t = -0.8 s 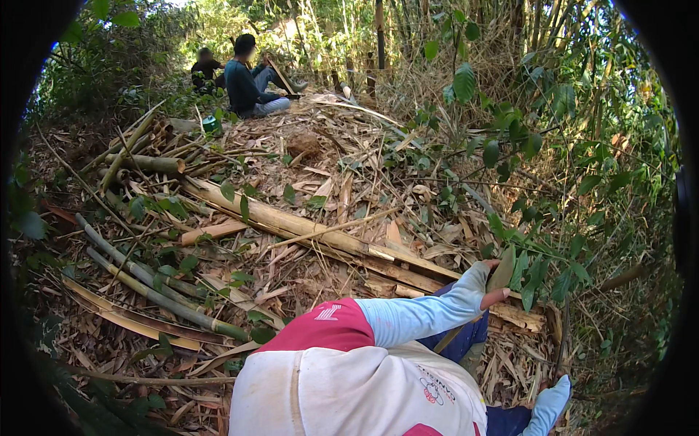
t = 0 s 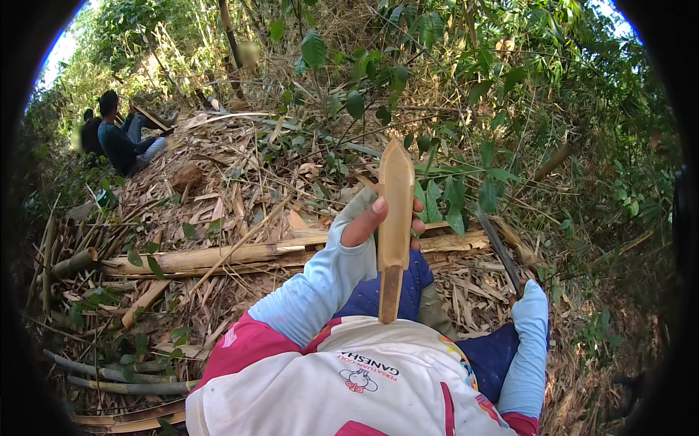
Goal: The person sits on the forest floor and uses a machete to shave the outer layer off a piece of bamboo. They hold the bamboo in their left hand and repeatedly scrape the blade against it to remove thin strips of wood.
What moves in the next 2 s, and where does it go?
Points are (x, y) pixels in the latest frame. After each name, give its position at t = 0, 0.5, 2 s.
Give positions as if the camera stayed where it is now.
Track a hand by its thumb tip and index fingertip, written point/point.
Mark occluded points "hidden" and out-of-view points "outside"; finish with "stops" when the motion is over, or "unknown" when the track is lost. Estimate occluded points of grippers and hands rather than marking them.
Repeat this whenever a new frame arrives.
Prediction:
carved bamboo piece: (394, 227) (424, 228) (422, 247)
left hand: (377, 196)/(404, 187) (412, 202)/(440, 196) (389, 183)/(413, 191)
right hand: (514, 296)/(523, 284) (511, 295)/(522, 284) (443, 298)/(449, 287)

